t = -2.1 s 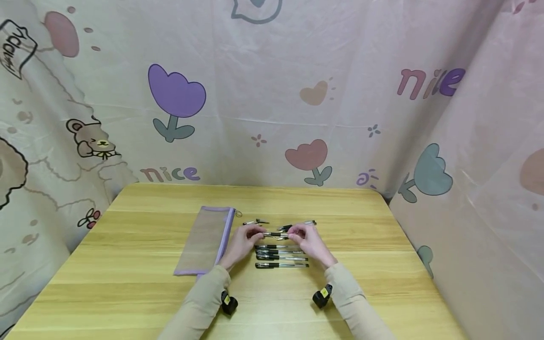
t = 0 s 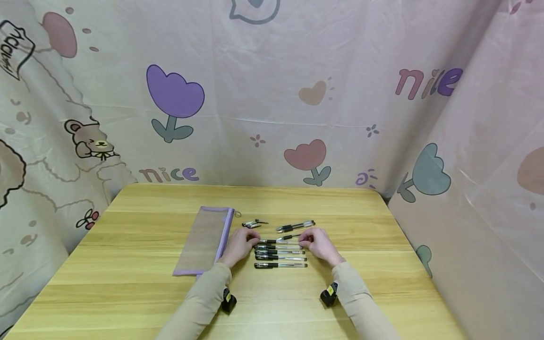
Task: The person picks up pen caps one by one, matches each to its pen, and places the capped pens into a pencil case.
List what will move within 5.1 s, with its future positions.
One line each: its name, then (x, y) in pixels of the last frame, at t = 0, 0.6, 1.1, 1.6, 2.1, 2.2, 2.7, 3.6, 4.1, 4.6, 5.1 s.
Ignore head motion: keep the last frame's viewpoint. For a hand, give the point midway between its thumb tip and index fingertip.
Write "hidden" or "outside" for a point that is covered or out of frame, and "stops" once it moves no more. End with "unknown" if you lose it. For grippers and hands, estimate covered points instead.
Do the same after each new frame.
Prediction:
left hand: (253, 242) (249, 237) (249, 236) (248, 237) (246, 233) stops
right hand: (294, 246) (297, 233) (296, 236) (296, 237) stops

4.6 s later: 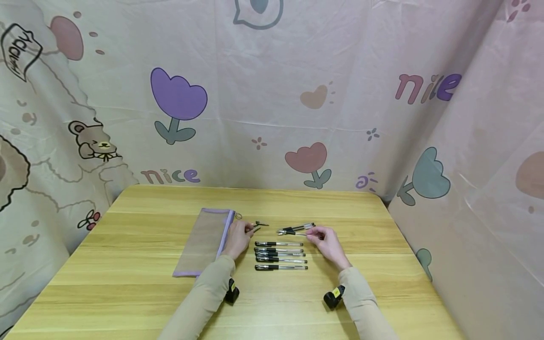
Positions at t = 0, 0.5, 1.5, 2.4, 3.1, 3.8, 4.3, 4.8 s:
clear gel pen with black grip: (298, 234) (297, 232) (292, 233) (289, 233) (289, 233) (288, 233) (285, 233) (283, 234)
clear pen cap with black clip: (254, 230) (256, 231) (264, 232) stops
left hand: (247, 233) (248, 232) (256, 233) (257, 233) stops
right hand: (302, 238) (301, 237) (294, 237) (292, 237) (292, 236) (292, 236) (289, 236) (287, 237)

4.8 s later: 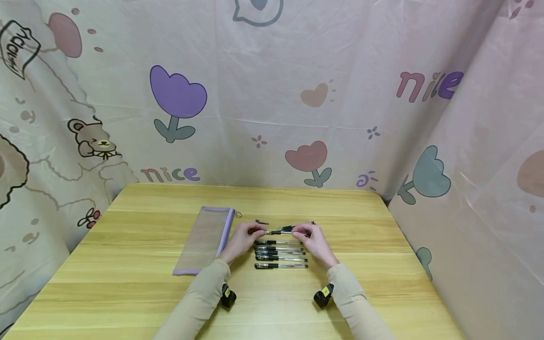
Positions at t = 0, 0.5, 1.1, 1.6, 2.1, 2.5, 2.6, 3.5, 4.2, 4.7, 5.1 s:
left hand: (260, 233) (258, 233) (258, 231) (254, 233) (256, 236) (256, 236) (256, 237) (251, 231) (247, 230) stops
right hand: (287, 236) (284, 235) (285, 234) (291, 237) (293, 240) (293, 240) (293, 241) (298, 231) stops

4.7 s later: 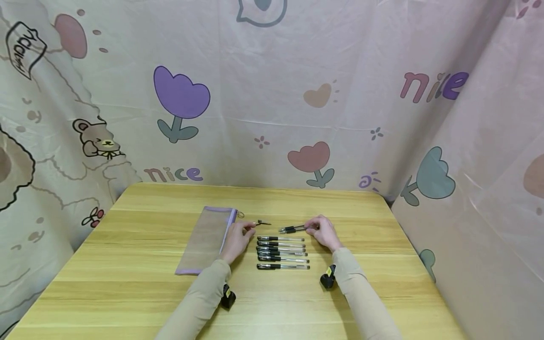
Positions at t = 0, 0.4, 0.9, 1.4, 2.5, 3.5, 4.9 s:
clear pen cap with black clip: (252, 225) (253, 225) (253, 224) (253, 224) (254, 224) (254, 223) (268, 227)

